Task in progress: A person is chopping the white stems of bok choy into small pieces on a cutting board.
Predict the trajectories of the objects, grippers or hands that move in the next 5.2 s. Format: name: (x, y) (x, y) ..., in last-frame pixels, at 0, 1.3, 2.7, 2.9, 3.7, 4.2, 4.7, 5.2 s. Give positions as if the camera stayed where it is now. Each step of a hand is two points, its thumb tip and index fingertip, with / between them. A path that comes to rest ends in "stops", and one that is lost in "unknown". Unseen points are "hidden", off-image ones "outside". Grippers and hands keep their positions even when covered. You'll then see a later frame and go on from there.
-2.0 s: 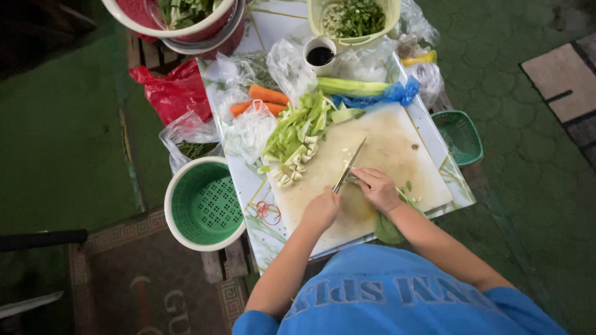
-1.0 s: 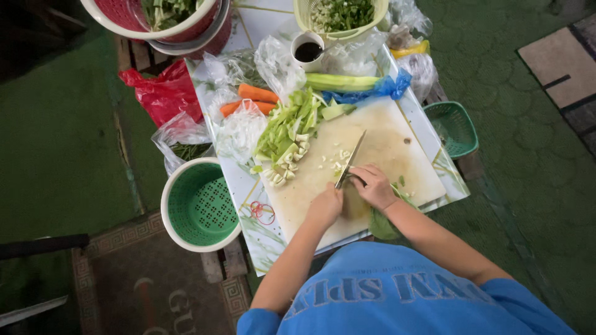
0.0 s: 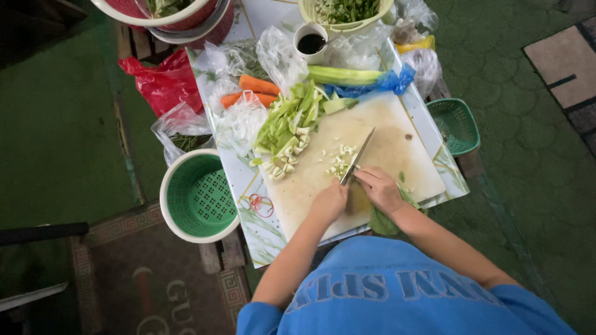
yellow-handled kitchen knife: (354, 163) (352, 176) (360, 179) (367, 166) (371, 172) (348, 175) (355, 177) (362, 172)
bunch of bok choy: (384, 207) (379, 203) (381, 190) (379, 186) (382, 182) (359, 175) (361, 176) (363, 178)
left hand: (347, 186)/(339, 190) (344, 199)/(336, 207) (351, 203)/(341, 203) (357, 189)/(348, 192) (365, 195)/(356, 200) (341, 200)/(331, 204) (346, 202)/(338, 206) (354, 194)/(347, 201)
right hand: (356, 175)/(352, 173) (357, 177)/(356, 170) (370, 183)/(364, 179) (367, 185)/(363, 182) (366, 200)/(368, 190) (363, 176)/(357, 169) (364, 179)/(359, 174) (366, 179)/(363, 178)

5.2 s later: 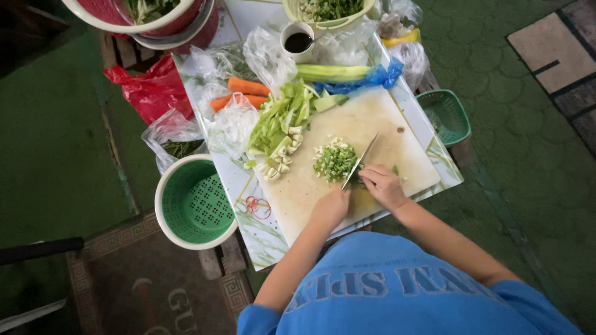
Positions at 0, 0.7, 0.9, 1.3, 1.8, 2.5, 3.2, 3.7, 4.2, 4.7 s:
yellow-handled kitchen knife: (356, 167) (357, 165) (359, 170) (356, 178) (359, 178) (362, 168) (355, 172) (357, 176) (358, 180) (363, 178)
bunch of bok choy: (358, 173) (361, 174) (361, 177) (361, 175) (360, 177) (359, 176) (349, 165) (345, 164) stops
left hand: (350, 190)/(343, 198) (352, 189)/(341, 194) (353, 193)/(344, 199) (349, 201)/(341, 208) (353, 199)/(343, 207) (355, 191)/(344, 196) (348, 196)/(338, 202) (350, 199)/(340, 205) (353, 202)/(341, 208) (358, 202)/(349, 206)
right hand: (360, 175)/(357, 173) (365, 174)/(363, 170) (364, 177)/(361, 176) (366, 177)/(361, 176) (366, 180)/(363, 179) (369, 181)/(365, 179) (364, 183)/(357, 180) (373, 181)/(363, 180) (371, 182)/(363, 181) (372, 185)/(362, 184)

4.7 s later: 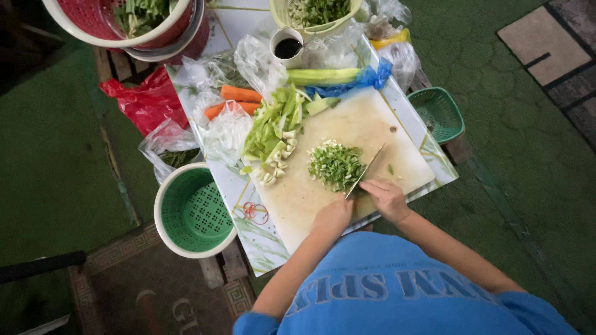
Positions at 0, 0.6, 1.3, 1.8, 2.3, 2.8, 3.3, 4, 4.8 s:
yellow-handled kitchen knife: (359, 178) (362, 172) (310, 214) (274, 148) (282, 142) stops
bunch of bok choy: (339, 167) (338, 165) (331, 161) (336, 166) (338, 162) (351, 168) (369, 139) outside outside
left hand: (355, 202)/(346, 207) (358, 192)/(348, 194) (297, 239)/(291, 232) (288, 173)/(280, 161) (339, 150)/(316, 139) (340, 157)/(340, 146) (356, 123)/(357, 115) outside outside
right hand: (368, 185)/(357, 185) (369, 182)/(362, 180) (341, 171)/(336, 161) (343, 201)/(346, 146) (335, 179)/(342, 144) (353, 153)/(344, 144) (371, 118)/(367, 112) outside outside

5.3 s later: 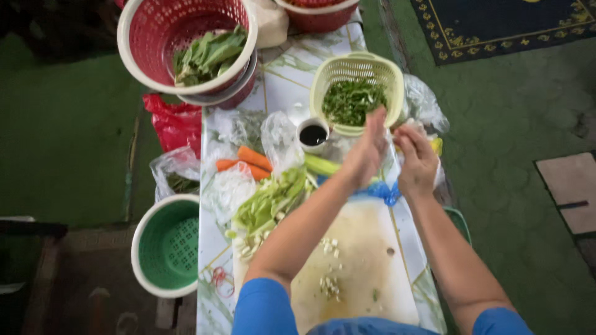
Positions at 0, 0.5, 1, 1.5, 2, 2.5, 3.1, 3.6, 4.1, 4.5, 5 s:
yellow-handled kitchen knife: (262, 251) (262, 251) (262, 251) (262, 251) (262, 251) (262, 251) (262, 251) (267, 238) (270, 237) (244, 270) (248, 259)
peeled pale green gourd: (328, 167) (328, 167) (328, 167) (328, 167) (328, 167) (328, 167) (328, 167) (336, 166) (327, 161) (318, 178) (322, 265)
left hand: (367, 115)/(382, 107) (259, 237)/(264, 233) (252, 258)/(257, 250) (233, 263)/(240, 255) (250, 258)/(256, 251) (238, 284)/(242, 275) (239, 291)/(242, 282) (269, 277)/(268, 254) (265, 254)/(270, 238) (254, 283)/(253, 273) (252, 263)/(250, 255)
right hand: (403, 136)/(404, 128) (320, 242)/(324, 221) (301, 282)/(320, 247) (328, 305)/(323, 293) (345, 289)/(354, 300) (378, 78)/(377, 77) (380, 70)/(373, 66) (358, 184)/(354, 163) (343, 170)/(347, 156) (351, 188)/(353, 168) (340, 291)/(352, 263)

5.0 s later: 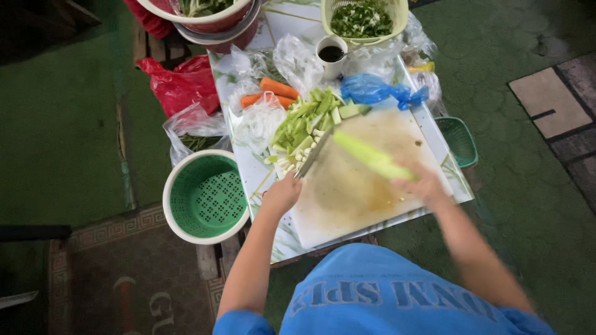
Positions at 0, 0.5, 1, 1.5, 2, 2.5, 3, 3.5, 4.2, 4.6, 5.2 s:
yellow-handled kitchen knife: (310, 160) (364, 175) (352, 177) (351, 185) (355, 184) (359, 173) (347, 193) (335, 189) (348, 188) (351, 191) (349, 202)
peeled pale green gourd: (374, 157) (370, 168) (367, 175) (365, 173) (364, 171) (354, 175) (357, 188) (355, 184) stops
flat pale gourd slice: hidden hidden hidden hidden hidden hidden (349, 170) (331, 166) stops
left hand: (301, 181)/(295, 180) (352, 204)/(343, 196) (339, 198)/(334, 200) (343, 213)/(337, 216) (342, 215)/(336, 217) (351, 198)/(344, 204) (339, 222)/(332, 226) (324, 220)/(318, 223) (332, 216)/(325, 217) (337, 216)/(329, 217) (334, 225)/(331, 222)
right hand: (391, 182)/(396, 157) (384, 192)/(389, 177) (367, 185)/(361, 167) (363, 194)/(358, 181) (361, 191)/(358, 177) (353, 198)/(342, 176) (356, 208)/(345, 189) (350, 206)/(351, 188) (355, 196)/(357, 181) (358, 197)/(359, 186) (355, 195)/(352, 194)

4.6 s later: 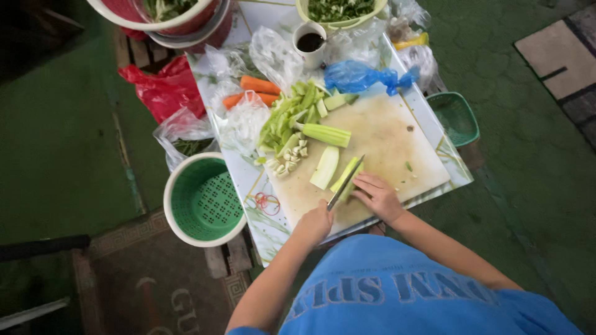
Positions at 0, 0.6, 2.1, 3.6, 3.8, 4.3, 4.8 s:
yellow-handled kitchen knife: (343, 187) (342, 197) (336, 188) (356, 181) (358, 177) (366, 180) (370, 176)
peeled pale green gourd: (347, 179) (345, 176) (364, 183) (371, 182) (371, 184) (378, 186) (378, 186)
left hand: (333, 211)/(326, 212) (331, 220)/(328, 217) (331, 212)/(324, 214) (350, 205)/(344, 207) (350, 205)/(344, 205) (359, 204)/(351, 207) (363, 200)/(355, 203)
right hand: (351, 191)/(352, 180) (348, 189)/(346, 188) (354, 189)/(356, 176) (364, 187)/(363, 176) (367, 189)/(364, 178) (373, 188)/(371, 178) (376, 188)/(374, 180)

